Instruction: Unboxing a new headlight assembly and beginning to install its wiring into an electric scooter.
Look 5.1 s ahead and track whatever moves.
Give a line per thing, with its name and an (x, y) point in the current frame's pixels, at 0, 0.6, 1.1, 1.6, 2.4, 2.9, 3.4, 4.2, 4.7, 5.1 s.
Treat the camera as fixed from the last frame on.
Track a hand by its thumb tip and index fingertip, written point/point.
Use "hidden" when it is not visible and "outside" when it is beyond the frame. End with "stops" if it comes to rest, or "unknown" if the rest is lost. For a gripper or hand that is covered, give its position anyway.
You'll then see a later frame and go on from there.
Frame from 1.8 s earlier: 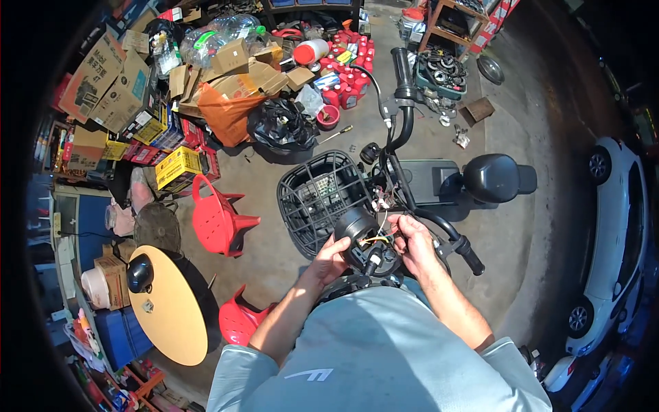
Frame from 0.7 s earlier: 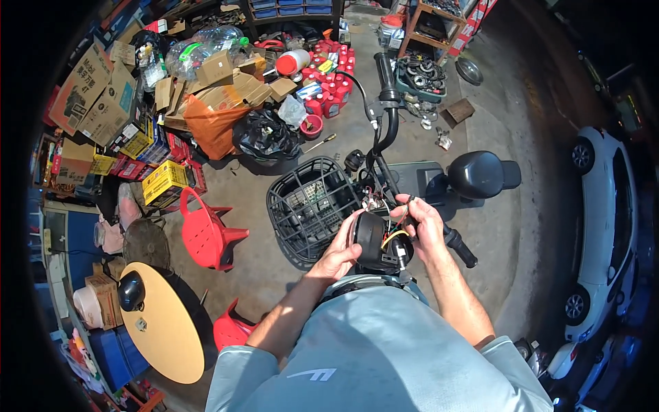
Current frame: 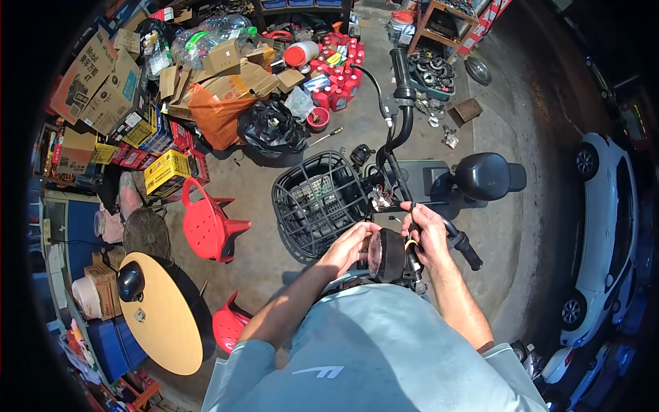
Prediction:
left hand: (365, 228)/(380, 228) (401, 184)/(395, 176) (389, 195)/(392, 187) (395, 198)/(394, 193) (388, 196)/(387, 196) stops
right hand: (416, 208)/(406, 206) (420, 212)/(409, 209) (415, 216)/(404, 208) (416, 218)/(405, 210) (407, 217)/(399, 204) (403, 213)/(394, 203) (405, 213)/(394, 204) (408, 210)/(398, 202) (408, 213)/(398, 202) (409, 206)/(397, 202)

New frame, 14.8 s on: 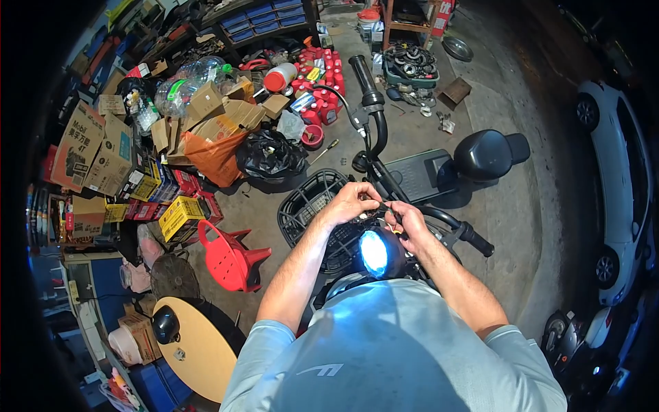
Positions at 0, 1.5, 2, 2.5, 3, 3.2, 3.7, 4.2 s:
left hand: (378, 206)/(378, 203) (374, 199)/(377, 195) (375, 202)/(377, 198) (374, 202)/(376, 198) (443, 291)/(462, 284) outside (377, 283)/(365, 237) (388, 285)/(360, 225)

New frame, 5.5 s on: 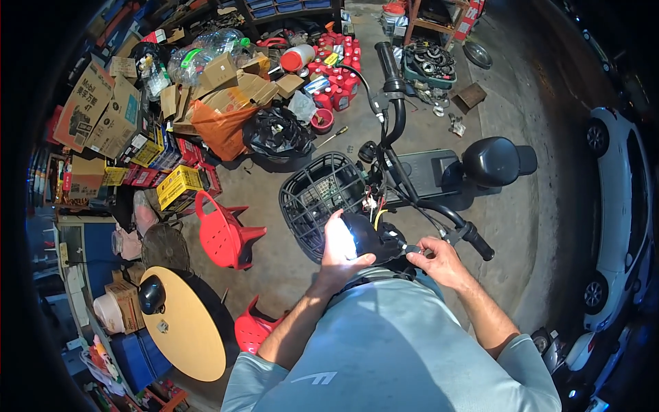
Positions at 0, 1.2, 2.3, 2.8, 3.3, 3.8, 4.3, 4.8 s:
black headlight assembly with wires: (369, 239) (369, 235) (373, 229) (374, 231) (370, 231) (353, 233) (344, 236) (350, 237)
small bunch of keys: (419, 250) (413, 248) (422, 252) (422, 259) (418, 250) (496, 188) (475, 227) (387, 246)
left hand: (378, 259)/(343, 209) (377, 245)/(347, 209) (351, 213)/(356, 200) (346, 214)/(361, 205) (340, 215)/(358, 206) (314, 216)/(342, 209) (313, 220)/(338, 211) (314, 223)/(339, 214)
right hand: (410, 258)/(420, 257) (414, 249)/(422, 251) (415, 232)/(414, 247) (414, 245)/(421, 245) (414, 236)/(416, 247) (495, 167)/(484, 175) (472, 215)/(468, 220) (390, 244)/(392, 251)

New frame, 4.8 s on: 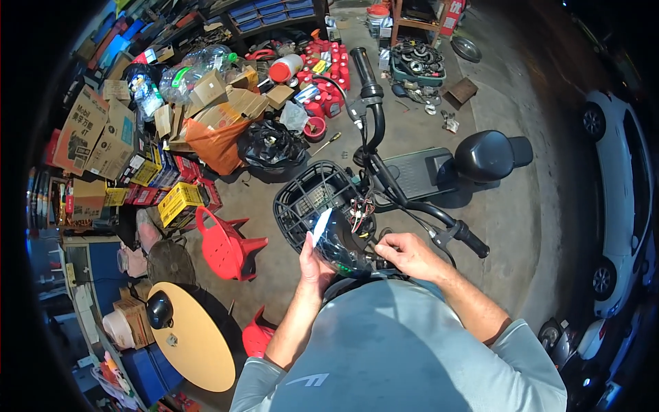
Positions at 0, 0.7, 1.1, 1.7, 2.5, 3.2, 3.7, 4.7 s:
black headlight assembly with wires: (341, 243) (343, 242) (348, 244) (354, 248) (359, 255) (370, 253) (374, 255) (380, 256)
small bunch of keys: (377, 250) (393, 264) (389, 259) (390, 262) (404, 268) hidden hidden hidden
left hand: (305, 232)/(330, 222) (336, 253)/(320, 219) (344, 254)/(322, 219) (347, 258)/(324, 222) (359, 260)/(343, 233) (376, 272)/(356, 234) (381, 278)/(362, 233) (383, 278)/(372, 234)
right hand: (379, 249)/(383, 255) (379, 255)/(389, 266) (383, 264)/(397, 265) (394, 266)/(402, 258) (393, 225)/(396, 234) (380, 216)/(382, 221) (396, 224)/(394, 218) (392, 229)/(391, 230)

